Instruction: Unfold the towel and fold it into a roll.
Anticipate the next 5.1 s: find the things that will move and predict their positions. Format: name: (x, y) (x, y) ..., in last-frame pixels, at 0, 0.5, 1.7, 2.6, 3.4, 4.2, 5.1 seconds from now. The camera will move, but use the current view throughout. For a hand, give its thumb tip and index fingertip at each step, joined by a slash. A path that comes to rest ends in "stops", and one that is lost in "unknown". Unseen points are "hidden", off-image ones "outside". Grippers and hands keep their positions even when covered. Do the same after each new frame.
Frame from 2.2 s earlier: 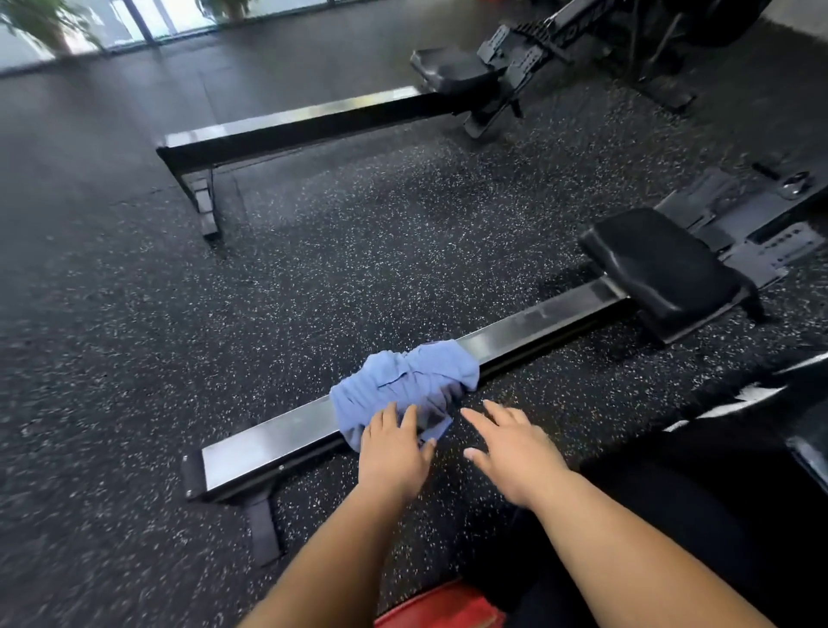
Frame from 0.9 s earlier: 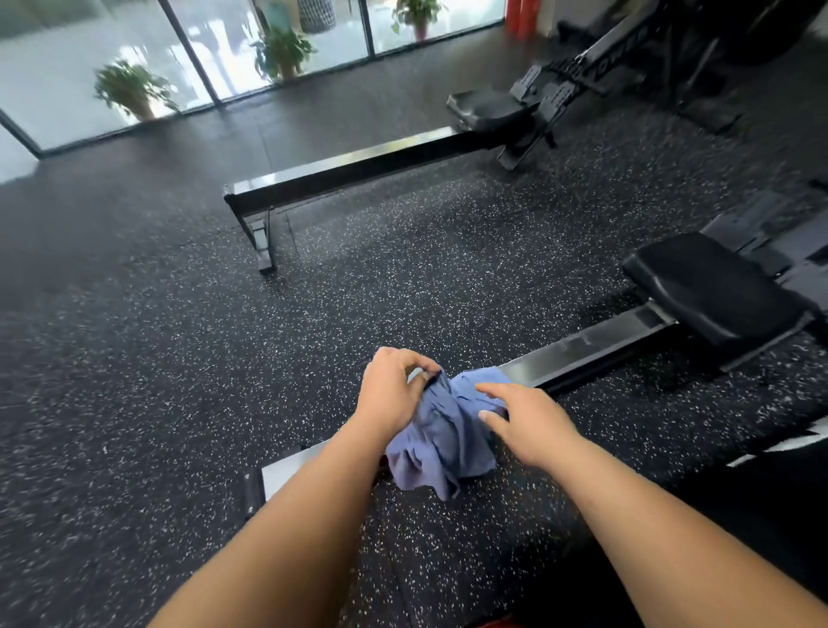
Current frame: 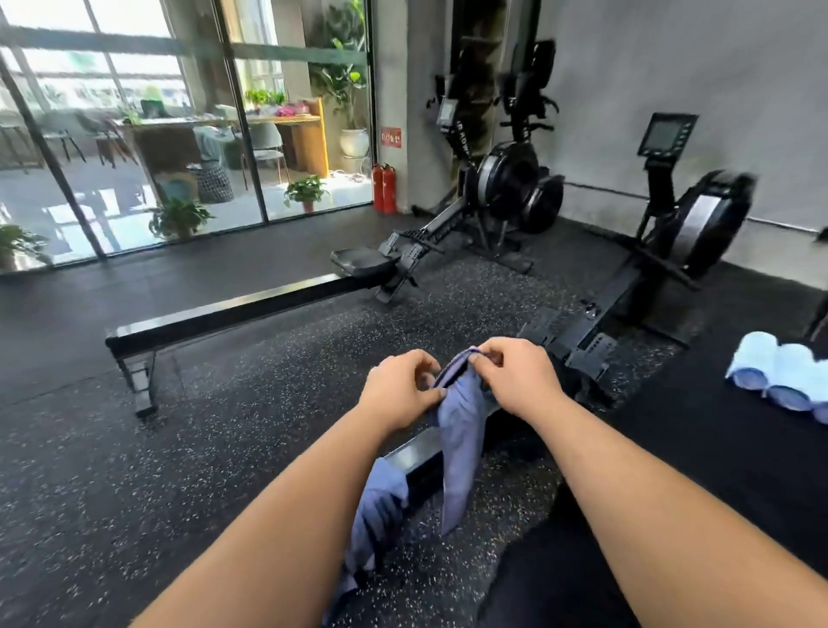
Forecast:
blue Yoga Fitness towel: (462, 427) (658, 424) outside outside outside outside outside
left hand: (444, 396)/(438, 375) (606, 360)/(615, 341) outside outside outside/(818, 512) (809, 566)/(775, 495) (808, 551)/(826, 549)
right hand: (473, 357)/(477, 368) (738, 339)/(737, 351) outside outside outside outside outside

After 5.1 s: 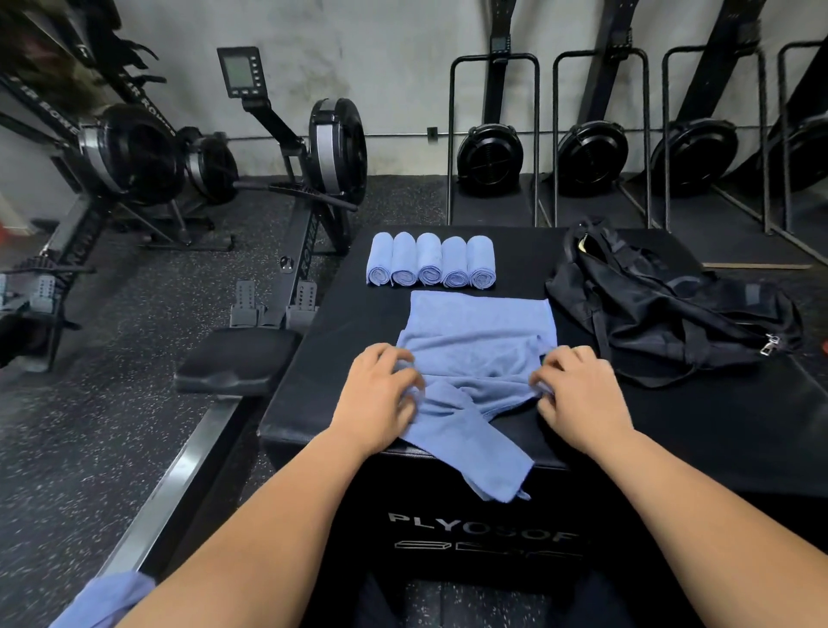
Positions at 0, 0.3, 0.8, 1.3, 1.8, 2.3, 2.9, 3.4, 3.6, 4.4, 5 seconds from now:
blue Yoga Fitness towel: (475, 375) (471, 375) (475, 363) (473, 363) (477, 347) (476, 351) (478, 346) (476, 364) (478, 379) (483, 379) (487, 373)
left hand: (410, 399)/(417, 391) (439, 423)/(428, 422) (414, 416)/(427, 400) (439, 429)/(427, 424) (412, 383)/(404, 373) (392, 374)/(392, 371) (424, 353)/(413, 357) (412, 395)/(406, 398) (409, 413)/(404, 415) (404, 306)/(406, 312) (417, 301)/(418, 300)
right hand: (547, 404)/(542, 393) (499, 416)/(505, 411) (533, 416)/(524, 396) (505, 408)/(515, 409) (560, 397)/(546, 373) (550, 361)/(555, 367) (532, 366)/(529, 357) (537, 395)/(539, 389) (543, 414)/(542, 408) (570, 321)/(568, 327) (556, 313)/(560, 313)

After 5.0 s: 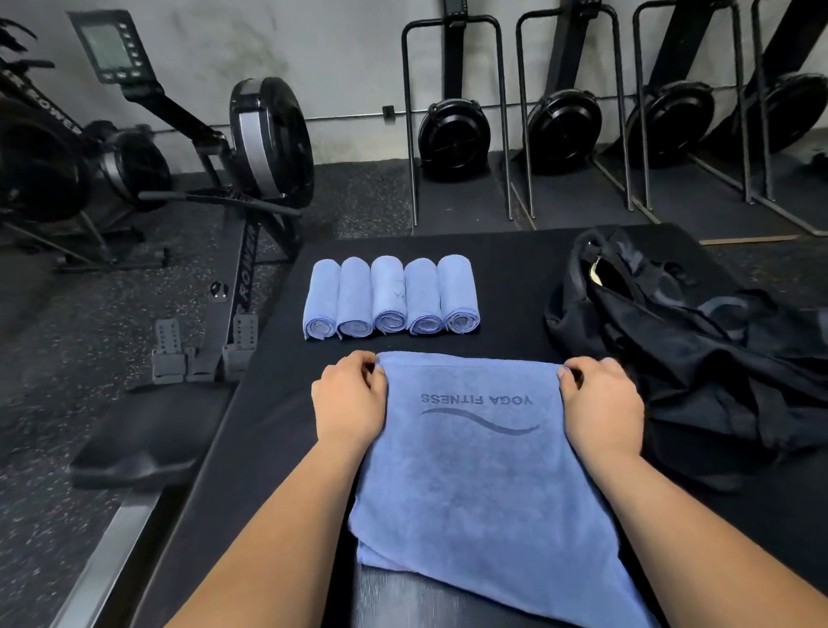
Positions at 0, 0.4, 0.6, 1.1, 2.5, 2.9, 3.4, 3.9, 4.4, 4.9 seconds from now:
blue Yoga Fitness towel: (481, 469) (483, 471) (483, 470) (481, 468) (484, 466) (485, 458) (485, 457) (483, 464) (455, 422) (456, 490)
left hand: (376, 367)/(377, 364) (384, 366)/(382, 364) (384, 366)/(382, 364) (385, 373)/(385, 365) (378, 363)/(381, 366) (396, 348)/(394, 336) (384, 354)/(382, 352) (332, 323)/(325, 327) (115, 234)/(120, 251) outside
right hand: (568, 371)/(573, 368) (566, 369)/(568, 373) (566, 368)/(569, 362) (568, 362)/(568, 361) (578, 372)/(574, 374) (577, 374)/(573, 375) (575, 370)/(575, 374) (623, 334)/(624, 333) (774, 215)/(802, 207) outside

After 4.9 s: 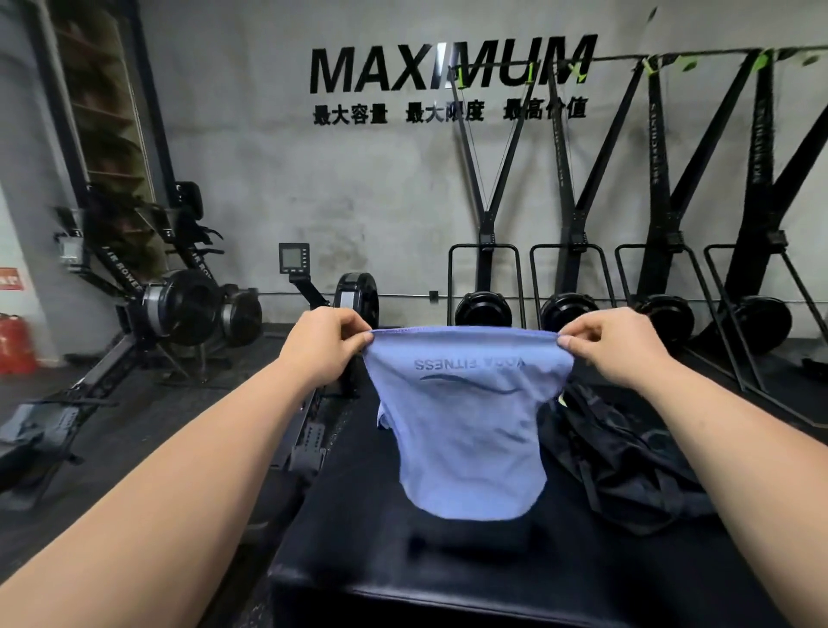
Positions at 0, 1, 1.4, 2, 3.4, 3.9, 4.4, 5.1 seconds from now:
blue Yoga Fitness towel: (468, 417) (473, 501) (475, 538) (471, 535) (472, 536) (474, 539) (471, 528) (472, 526)
left hand: (367, 336)/(368, 337) (373, 377)/(373, 380) (387, 449)/(393, 453) (448, 504)/(427, 475) (423, 617)/(425, 572) (406, 615)/(409, 587) (405, 609)/(413, 570) (395, 613)/(411, 578)
right hand: (563, 336)/(565, 334) (567, 383)/(570, 385) (555, 452)/(551, 454) (492, 497)/(512, 477) (529, 609)/(527, 569) outside/(547, 595) (558, 570)/(556, 564) (559, 548)/(562, 559)

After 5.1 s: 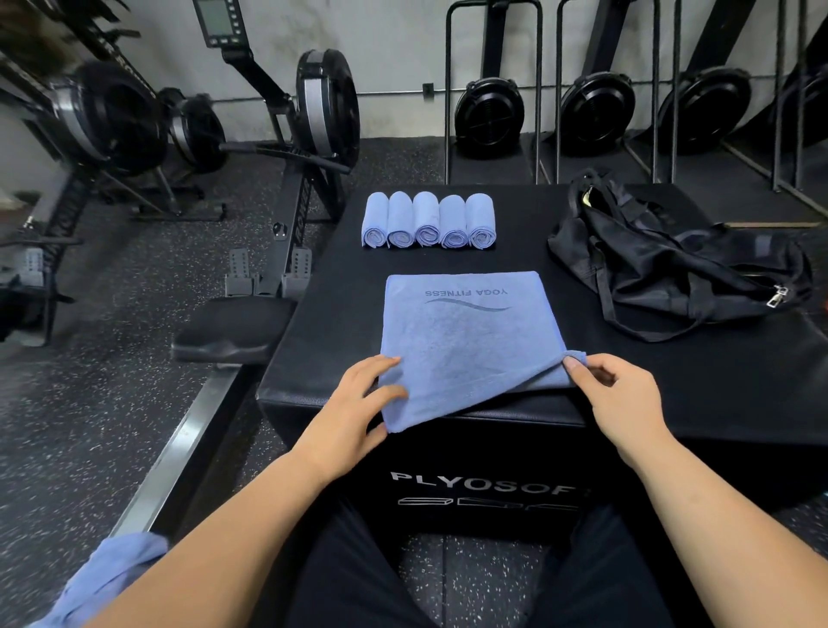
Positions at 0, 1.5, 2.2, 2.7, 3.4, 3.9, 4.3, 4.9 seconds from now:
blue Yoga Fitness towel: (471, 343) (476, 338) (473, 325) (470, 325) (469, 323) (465, 326) (476, 328) (478, 326)
left hand: (390, 424)/(404, 395) (366, 317)/(361, 313) (402, 312)/(396, 293) (405, 314)/(393, 287) (454, 320)/(442, 290) (426, 322)/(409, 295) (429, 342)/(425, 315) (428, 339)/(421, 312)
right hand: (569, 360)/(571, 369) (583, 321)/(587, 315) (548, 309)/(541, 291) (548, 313)/(542, 293) (487, 316)/(492, 289) (491, 322)/(502, 298) (490, 338)/(479, 319) (469, 335)/(463, 308)

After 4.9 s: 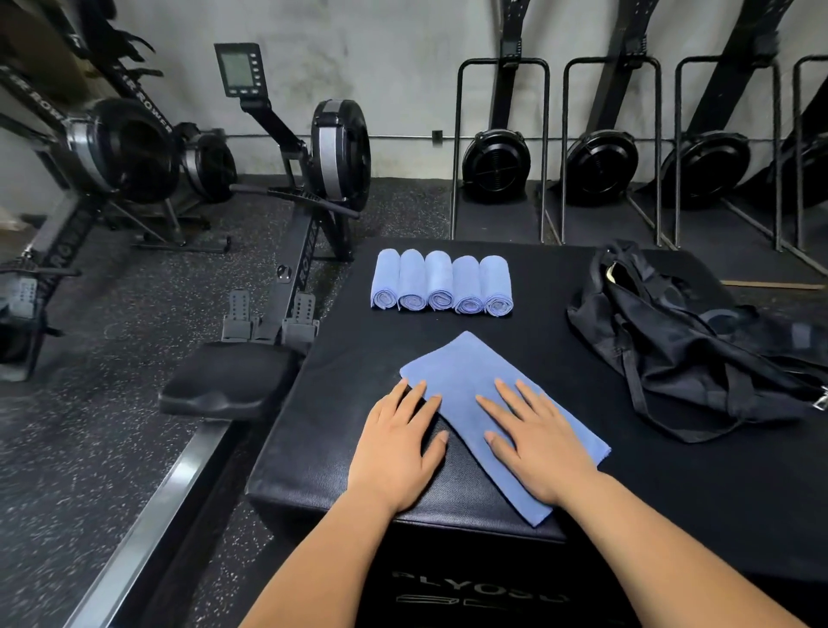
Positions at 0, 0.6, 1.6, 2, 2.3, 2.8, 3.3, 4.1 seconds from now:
left hand: (443, 431)/(435, 395) (455, 451)/(452, 404) (466, 499)/(470, 469) (470, 506)/(464, 481) (451, 509)/(464, 481) (455, 465)/(453, 470) (451, 460)/(445, 455) (451, 475)/(451, 450)
right hand: (489, 429)/(481, 393) (485, 413)/(493, 385) (533, 502)/(531, 471) (532, 500)/(536, 487) (535, 487)/(539, 482) (532, 496)/(543, 482) (550, 476)/(565, 483) (551, 488)/(552, 460)

